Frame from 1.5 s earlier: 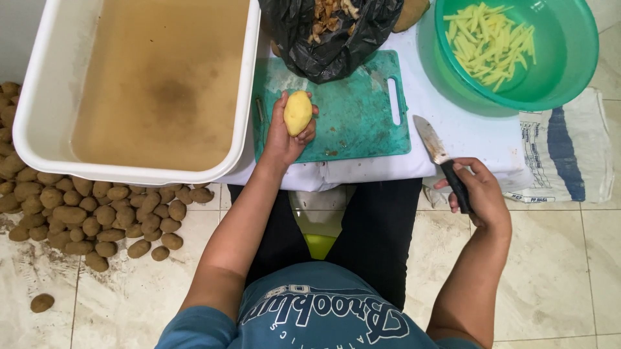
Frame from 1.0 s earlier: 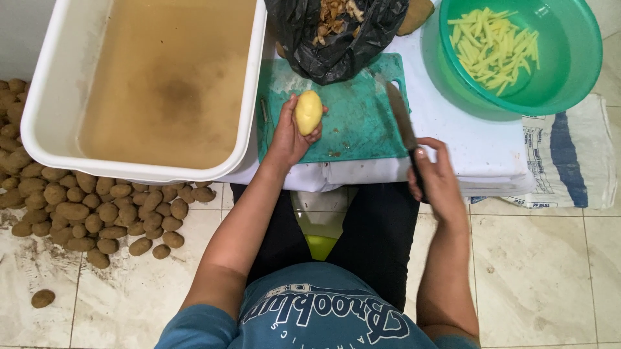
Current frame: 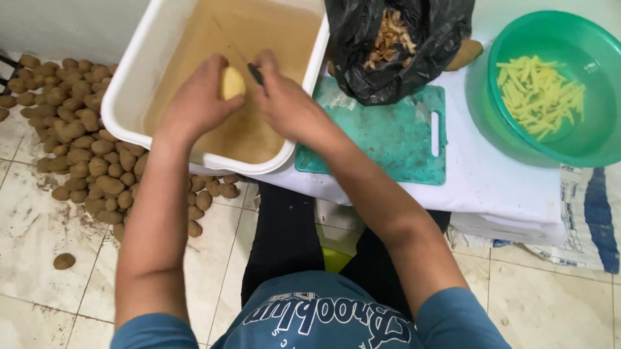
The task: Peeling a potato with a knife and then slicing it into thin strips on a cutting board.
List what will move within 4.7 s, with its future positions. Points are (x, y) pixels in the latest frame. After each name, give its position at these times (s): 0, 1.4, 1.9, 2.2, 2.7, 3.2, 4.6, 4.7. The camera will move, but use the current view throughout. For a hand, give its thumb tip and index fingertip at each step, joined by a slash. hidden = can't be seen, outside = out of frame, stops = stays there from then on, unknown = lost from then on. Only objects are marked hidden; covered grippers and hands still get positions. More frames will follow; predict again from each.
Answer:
peeled yellow potato: (231, 85) (293, 55) (374, 129) (356, 116) (349, 121) (348, 120) (352, 115) (350, 114)
black-handled kitchen knife: (248, 65) (407, 103) (423, 121) (405, 131) (398, 132) (400, 133) (363, 140) (359, 142)
left hand: (241, 100)/(229, 73) (304, 76)/(290, 32) (377, 124)/(377, 109) (354, 111)/(356, 105) (345, 99)/(365, 112) (342, 102)/(365, 113) (343, 97)/(358, 111) (340, 94)/(358, 111)
right hand: (257, 90)/(259, 74) (407, 125)/(406, 118) (417, 140)/(423, 127) (402, 146)/(409, 137) (391, 145)/(395, 139) (394, 147)/(397, 142) (358, 147)/(374, 117) (353, 149)/(370, 115)

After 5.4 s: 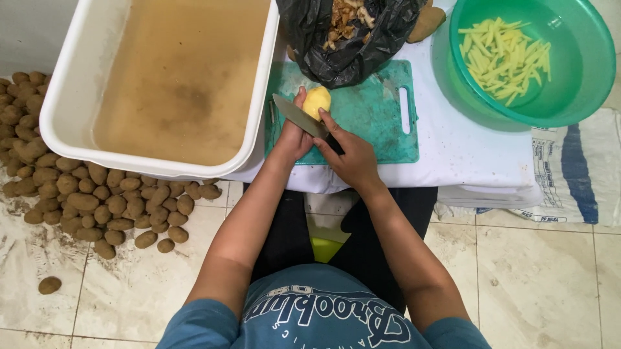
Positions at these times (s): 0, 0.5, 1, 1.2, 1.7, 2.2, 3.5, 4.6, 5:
peeled yellow potato: (316, 105) (317, 104) (317, 103) (320, 103) (315, 105) (316, 107) (317, 106) (301, 99) (291, 103)
black-handled kitchen knife: (321, 132) (320, 130) (317, 124) (321, 122) (348, 101) (390, 6) (366, 6) (354, 143) (342, 172)
left hand: (305, 88)/(324, 97) (306, 85)/(322, 96) (305, 85)/(322, 97) (306, 85)/(325, 106) (303, 85)/(326, 101) (305, 89)/(324, 100) (305, 88)/(324, 98) (276, 85)/(317, 92) (271, 90)/(305, 103)
right hand: (316, 141)/(322, 109) (315, 136)/(316, 110) (317, 132)/(316, 111) (324, 131)/(321, 108) (348, 119)/(352, 94) (378, 25)/outside (349, 12)/outside (353, 150)/(358, 142) (346, 184)/(347, 176)

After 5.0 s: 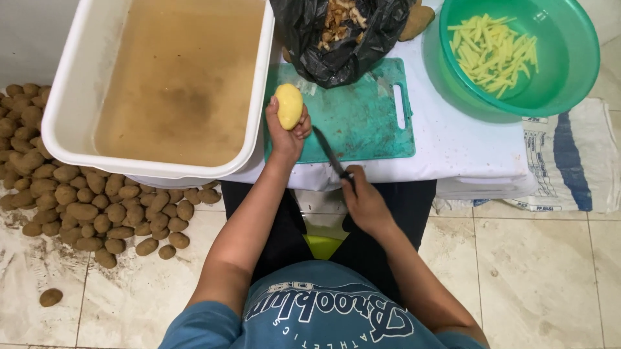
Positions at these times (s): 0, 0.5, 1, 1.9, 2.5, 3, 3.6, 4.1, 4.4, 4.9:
peeled yellow potato: (288, 106) (286, 118) (288, 118) (291, 118) (292, 117) (294, 118) (303, 116) (338, 128) (329, 127) (327, 132)
black-handled kitchen knife: (341, 171) (332, 167) (337, 158) (375, 158) (368, 161) (376, 174) (395, 162) (388, 156) (380, 155) (377, 153)
left hand: (268, 94)/(302, 104) (276, 110)/(286, 99) (279, 111)/(289, 104) (281, 110)/(290, 103) (282, 110)/(290, 103) (287, 110)/(294, 103) (305, 108)/(301, 99) (343, 148)/(339, 113) (335, 142)/(326, 119) (334, 146)/(322, 135)
right hand: (345, 182)/(346, 174) (337, 177)/(336, 168) (339, 167)/(340, 160) (374, 170)/(377, 162) (370, 173)/(373, 166) (378, 186)/(380, 178) (398, 176)/(401, 166) (380, 174)/(388, 160) (375, 172)/(382, 158) (371, 169)/(379, 156)

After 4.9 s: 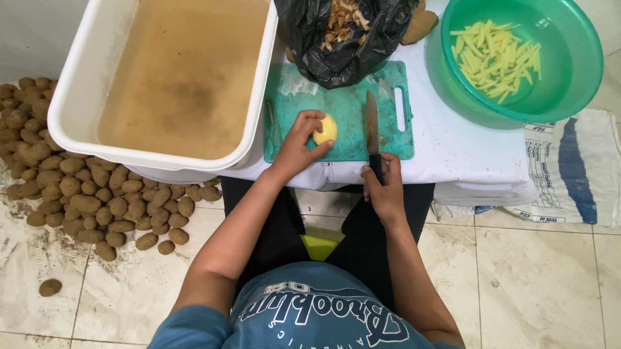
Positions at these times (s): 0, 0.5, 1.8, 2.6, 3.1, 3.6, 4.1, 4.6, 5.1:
peeled yellow potato: (325, 130) (335, 130) (335, 129) (330, 123) (326, 117) (329, 116) stops
black-handled kitchen knife: (374, 152) (367, 151) (362, 136) (375, 140) (349, 141) (351, 138) (352, 137) (350, 133) (350, 132)
left hand: (331, 144)/(320, 133) (345, 148)/(342, 122) (340, 140)/(338, 120) (341, 119)/(332, 109) (327, 116)/(324, 98) (332, 113)/(331, 104) (334, 122)/(333, 105) stops
right hand: (368, 168)/(375, 156) (362, 168)/(372, 152) (367, 153)/(367, 131) (382, 155)/(381, 134) (354, 158)/(354, 134) (357, 156)/(356, 131) (356, 154)/(357, 127) (354, 149)/(355, 123) (352, 147)/(353, 122)

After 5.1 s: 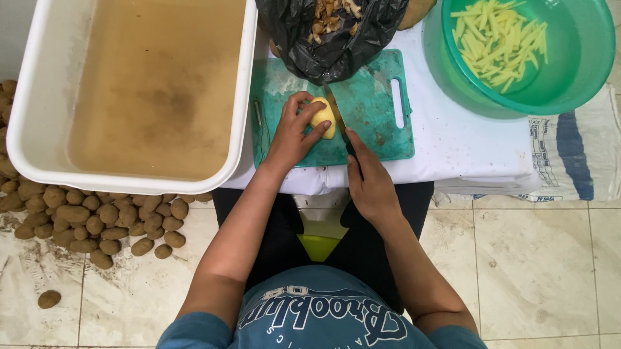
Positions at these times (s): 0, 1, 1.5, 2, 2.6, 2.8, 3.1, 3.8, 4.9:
black-handled kitchen knife: (346, 141) (346, 138) (345, 134) (338, 129) (335, 133) (333, 137) (336, 141) (345, 145) (336, 136)
right hand: (350, 158)/(349, 129) (351, 157)/(350, 129) (346, 156)/(346, 128) (341, 151)/(341, 126) (338, 153)/(338, 129) (338, 157)/(338, 130) (342, 171)/(342, 147) (347, 162)/(347, 136) (343, 167)/(339, 137)

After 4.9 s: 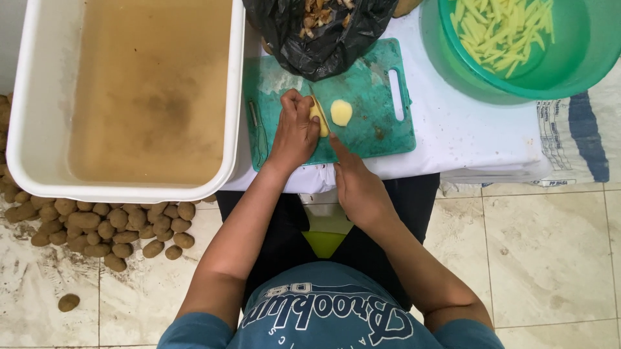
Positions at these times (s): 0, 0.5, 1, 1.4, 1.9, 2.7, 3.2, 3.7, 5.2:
black-handled kitchen knife: (330, 135) (328, 132) (327, 130) (331, 134) (327, 128) (326, 136) (333, 156) (349, 175) (335, 152)
larger oval potato slice: hidden hidden hidden hidden hidden hidden (327, 129) (339, 117) (339, 117)
right hand: (339, 166)/(333, 135) (335, 162)/(328, 131) (335, 162)/(328, 128) (339, 167)/(335, 134) (331, 157)/(327, 124) (332, 165)/(328, 137) (338, 174)/(339, 152) (353, 194)/(357, 166) (338, 172)/(340, 153)

